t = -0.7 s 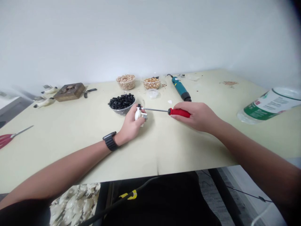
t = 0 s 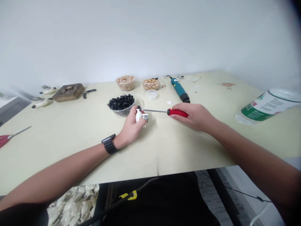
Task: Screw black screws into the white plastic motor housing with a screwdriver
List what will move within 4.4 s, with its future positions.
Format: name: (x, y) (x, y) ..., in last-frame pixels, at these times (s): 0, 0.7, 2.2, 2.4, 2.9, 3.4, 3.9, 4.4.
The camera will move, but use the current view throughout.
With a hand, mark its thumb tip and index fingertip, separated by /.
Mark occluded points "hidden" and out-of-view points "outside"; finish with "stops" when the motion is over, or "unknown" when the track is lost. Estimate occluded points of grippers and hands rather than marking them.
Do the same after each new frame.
red-handled screwdriver: (172, 112) (172, 114) (174, 114) (175, 108) (164, 112) (177, 108) (177, 108) (169, 108)
white plastic motor housing: (141, 117) (139, 116) (140, 116) (144, 118) (156, 124) (173, 127) (174, 128) (160, 123)
left hand: (147, 120)/(143, 115) (143, 120)/(141, 115) (145, 119)/(143, 114) (149, 118)/(144, 114) (160, 114)/(159, 118) (161, 123)/(159, 124) (164, 126)/(160, 128) (167, 125)/(166, 118)
right hand: (173, 115)/(171, 112) (174, 115)/(173, 114) (173, 121)/(176, 119) (170, 116)/(173, 114) (160, 124)/(160, 119) (175, 121)/(172, 118) (175, 123)/(171, 119) (163, 122)/(161, 116)

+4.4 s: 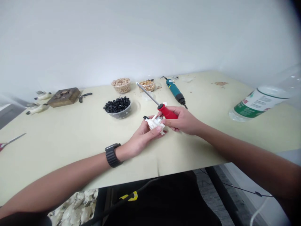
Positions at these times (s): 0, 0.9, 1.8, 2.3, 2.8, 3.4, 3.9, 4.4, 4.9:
red-handled screwdriver: (164, 109) (171, 112) (169, 113) (167, 114) (166, 116) (167, 113) (166, 116) (166, 116) (169, 116)
white plastic motor housing: (156, 124) (138, 118) (137, 118) (136, 118) (134, 115) (134, 116) stops
left hand: (162, 126)/(161, 119) (142, 120)/(141, 115) (142, 121)/(140, 115) (140, 120)/(138, 116) (138, 120)/(136, 114) (139, 120)/(138, 115) (139, 120)/(137, 115) (140, 122)/(138, 116) (141, 122)/(139, 115)
right hand: (158, 123)/(157, 117) (170, 116)/(170, 115) (169, 116)/(167, 114) (168, 114)/(169, 113) (166, 119)/(164, 118) (167, 116)/(166, 113) (165, 120)/(165, 120) (167, 119)/(166, 118) (167, 121)/(171, 123)

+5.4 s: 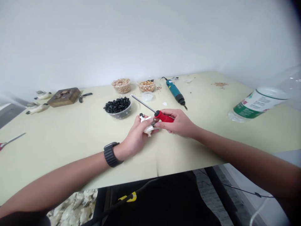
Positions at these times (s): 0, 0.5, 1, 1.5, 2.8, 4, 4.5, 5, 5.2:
red-handled screwdriver: (160, 116) (169, 106) (172, 107) (172, 107) (166, 110) (166, 111) stops
white plastic motor housing: (149, 126) (164, 124) (169, 126) (169, 127) (159, 124) stops
left hand: (155, 117)/(149, 119) (157, 121)/(157, 121) (161, 128)/(155, 127) (162, 128)/(154, 129) (150, 123)/(150, 122) (152, 124)/(149, 125) (152, 124)/(149, 125) (151, 123)/(148, 125) (149, 124)/(148, 125)
right hand: (154, 128)/(154, 121) (166, 118)/(163, 115) (171, 120)/(167, 116) (170, 122)/(166, 117) (162, 123)/(160, 116) stops

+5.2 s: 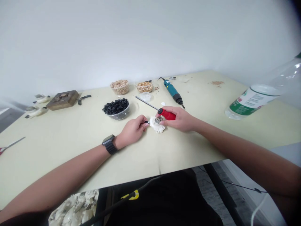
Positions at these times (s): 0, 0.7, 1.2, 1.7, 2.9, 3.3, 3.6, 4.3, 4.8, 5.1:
red-handled screwdriver: (164, 113) (174, 96) (173, 93) (183, 87) (186, 95) (186, 95) (186, 95) (184, 94) (178, 83) (166, 87)
left hand: (148, 124)/(147, 125) (148, 124)/(146, 125) (148, 124)/(146, 125) (148, 124)/(147, 125) (149, 124)/(147, 125) (150, 124)/(147, 126) (150, 123)/(147, 125) (149, 121)/(147, 122) (152, 123)/(148, 117) (159, 128)/(155, 117)
right hand: (160, 123)/(157, 117) (174, 105)/(177, 92) (187, 93)/(172, 90) (190, 82)/(184, 85) (196, 73)/(186, 91) (193, 76)/(187, 92) (192, 78)/(186, 92) (194, 78)/(187, 90) (180, 64)/(180, 74) (163, 66)/(167, 73)

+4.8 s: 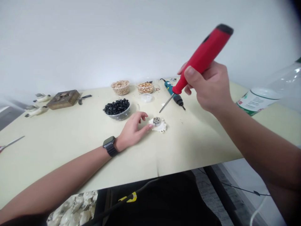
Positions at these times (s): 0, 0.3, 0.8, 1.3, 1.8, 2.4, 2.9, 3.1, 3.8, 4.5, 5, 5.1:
red-handled screwdriver: (180, 85) (168, 89) (169, 91) (168, 92) (169, 91) (168, 92) (169, 92) (169, 92) (168, 92) (165, 94) (169, 93) (169, 93)
white plastic motor housing: (158, 124) (158, 124) (153, 120) stops
left hand: (152, 124)/(149, 118) (159, 129)/(156, 118) (155, 123)/(151, 115) (154, 123)/(150, 113) (154, 123)/(150, 114) (154, 123)/(150, 113) (154, 123)/(150, 114) stops
right hand: (182, 67)/(182, 76) (166, 69)/(169, 75) (168, 77)/(168, 78) (167, 77)/(169, 80) (165, 78)/(169, 79) (167, 78)/(169, 81) (167, 79)/(168, 80) (168, 78)/(169, 80) (167, 79)/(168, 81) (163, 85)/(166, 82) (169, 76)/(171, 79) (169, 76)/(171, 79)

